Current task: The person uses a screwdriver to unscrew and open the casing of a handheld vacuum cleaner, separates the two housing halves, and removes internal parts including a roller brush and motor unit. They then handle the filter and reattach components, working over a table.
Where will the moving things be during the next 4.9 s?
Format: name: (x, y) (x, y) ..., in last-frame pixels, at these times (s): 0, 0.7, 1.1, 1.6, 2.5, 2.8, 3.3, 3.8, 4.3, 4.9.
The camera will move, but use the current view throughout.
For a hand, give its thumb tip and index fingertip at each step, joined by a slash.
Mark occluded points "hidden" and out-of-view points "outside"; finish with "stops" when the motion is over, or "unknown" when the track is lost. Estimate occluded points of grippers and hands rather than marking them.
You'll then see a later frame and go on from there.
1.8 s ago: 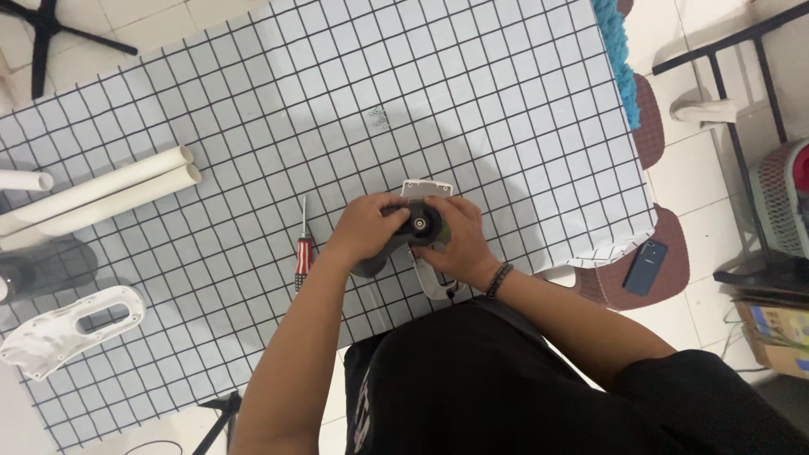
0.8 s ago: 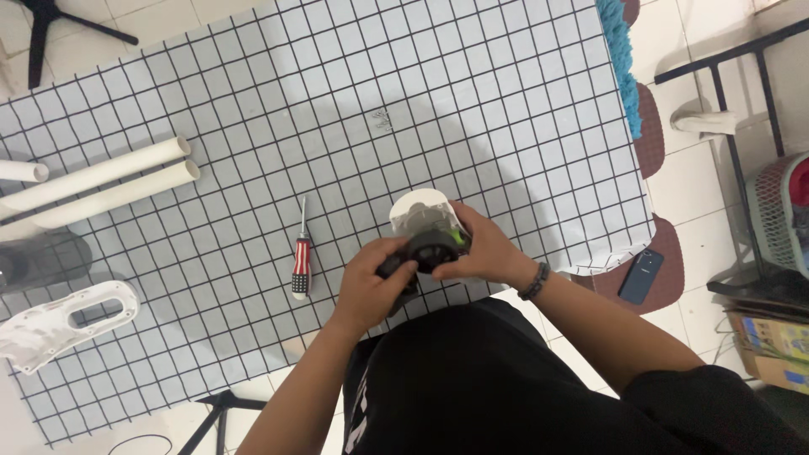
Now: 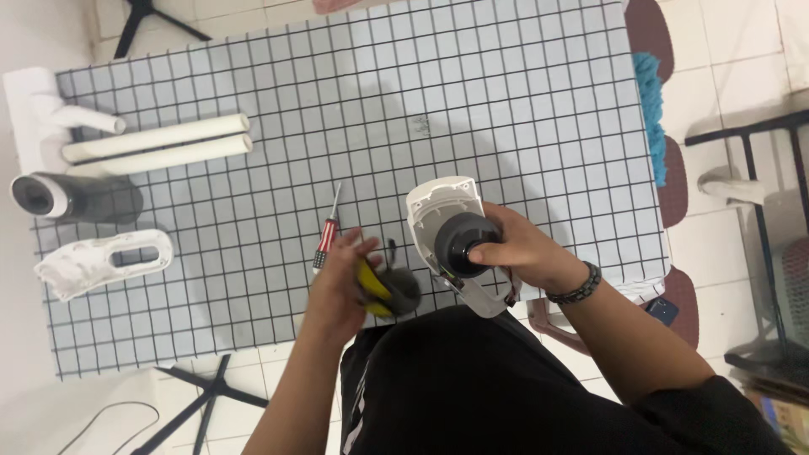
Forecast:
white vacuum housing half with black motor: (455, 238) (405, 234) (363, 266) (355, 266) (361, 277) (364, 278) (368, 275) (382, 265) (382, 271) (385, 275)
grey and yellow cleaning cloth: (387, 289) (340, 264) (279, 298) (285, 255) (322, 246) (333, 245) (281, 214) (336, 247) (341, 254) (334, 265)
left hand: (350, 252)/(364, 241) (320, 271)/(318, 262) (247, 262)/(248, 245) (305, 272)/(294, 259) (313, 280)/(328, 256) (310, 262)/(345, 241) (321, 261)/(329, 242) (309, 269)/(342, 243) (324, 270)/(346, 238) (305, 283)/(334, 249)
right hand: (473, 256)/(452, 220) (412, 268)/(408, 213) (362, 308)/(365, 242) (339, 307)/(345, 248) (346, 318)/(350, 269) (350, 318)/(358, 265) (356, 309)/(364, 264) (374, 286)/(376, 261) (381, 316)/(375, 259) (389, 316)/(377, 265)

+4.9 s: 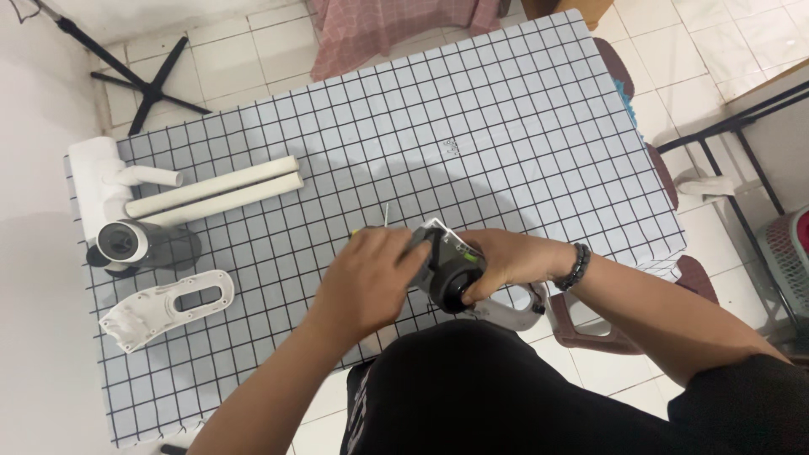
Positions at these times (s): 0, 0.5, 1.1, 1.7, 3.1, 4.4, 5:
white vacuum housing half with black motor: (455, 269) (450, 282) (448, 291) (443, 293) (449, 289) (447, 278) (435, 276)
grey and yellow cleaning cloth: (420, 257) (368, 254) (369, 263) (413, 276) (430, 268) (434, 257) (403, 260)
left hand: (394, 278)/(419, 241) (414, 279)/(426, 240) (412, 281)/(412, 266) (400, 290)/(406, 281) (415, 290)/(431, 276) (415, 271)/(433, 247) (403, 272)/(386, 233)
right hand: (469, 302)/(443, 264) (458, 321)/(442, 279) (461, 331)/(445, 287) (457, 329)/(439, 291) (459, 331)/(427, 261) (454, 312)/(436, 256) (437, 309)/(421, 251)

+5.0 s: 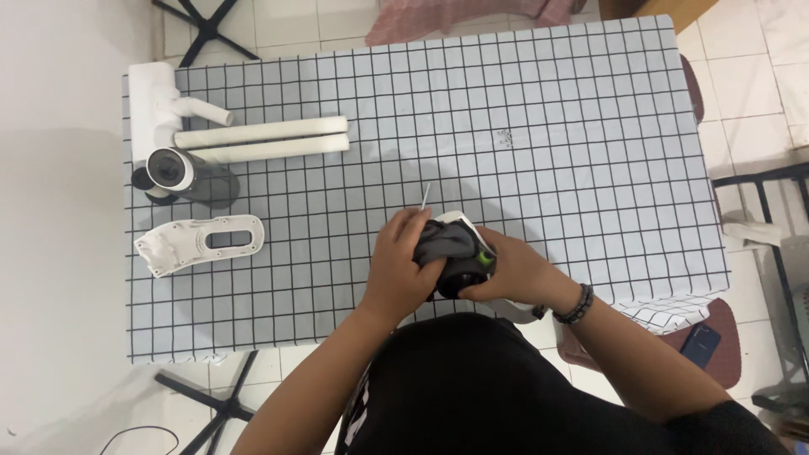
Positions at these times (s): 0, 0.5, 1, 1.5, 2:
white vacuum housing half with black motor: (468, 265) (467, 259) (470, 240) (474, 248) (477, 257)
grey and yellow cleaning cloth: (441, 243) (441, 242) (396, 221) (446, 240) (451, 241)
left hand: (438, 255)/(430, 212) (435, 256)/(430, 227) (385, 227)/(379, 202) (432, 254)/(444, 235) (440, 277)/(454, 239)
right hand: (464, 298)/(457, 238) (465, 291)/(457, 238) (479, 286)/(468, 220) (479, 292)/(468, 220) (477, 297)/(467, 229)

